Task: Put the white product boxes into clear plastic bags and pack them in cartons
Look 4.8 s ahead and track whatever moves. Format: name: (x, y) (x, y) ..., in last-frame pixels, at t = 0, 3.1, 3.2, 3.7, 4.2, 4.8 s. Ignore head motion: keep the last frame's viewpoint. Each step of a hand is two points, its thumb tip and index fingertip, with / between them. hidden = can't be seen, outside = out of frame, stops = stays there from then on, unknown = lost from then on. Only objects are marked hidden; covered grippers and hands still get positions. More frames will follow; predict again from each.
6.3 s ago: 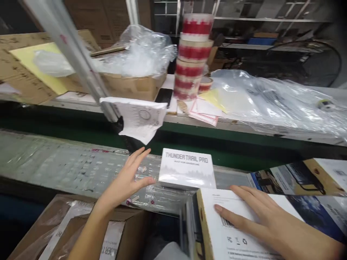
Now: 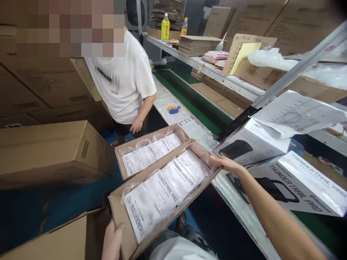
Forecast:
open carton of bagged boxes: (165, 194) (172, 188) (171, 188) (177, 196) (203, 171) hidden
right hand: (210, 158)/(213, 157) (217, 156)/(215, 159) (216, 156)/(214, 159) (228, 165)/(228, 159) (272, 223)/(259, 218) unknown

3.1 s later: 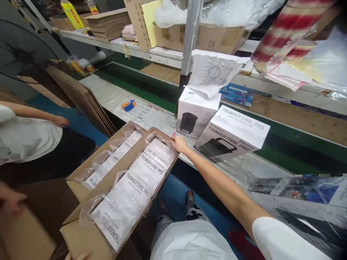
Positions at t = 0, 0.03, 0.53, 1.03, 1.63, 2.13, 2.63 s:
open carton of bagged boxes: (127, 195) (127, 195) (130, 202) (153, 163) hidden hidden hidden
bagged white product box: hidden hidden hidden outside outside (341, 180) (304, 158)
right hand: (169, 140)/(170, 143) (168, 141)/(169, 143) (175, 146)/(177, 139) (221, 180)/(215, 179) outside outside outside

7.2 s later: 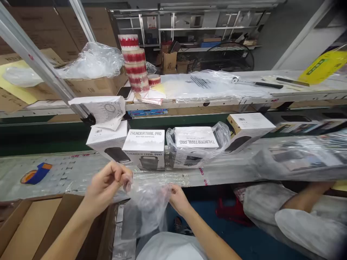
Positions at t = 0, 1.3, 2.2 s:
white Thunder Trail Pro box: (144, 149) (144, 149) (144, 174)
clear plastic bag: (145, 204) (138, 167) (135, 180)
left hand: (128, 172)/(118, 182) (118, 166)/(118, 173) (124, 154)/(127, 156)
right hand: (162, 191)/(163, 195) (170, 155)/(167, 157) (167, 154)/(162, 154)

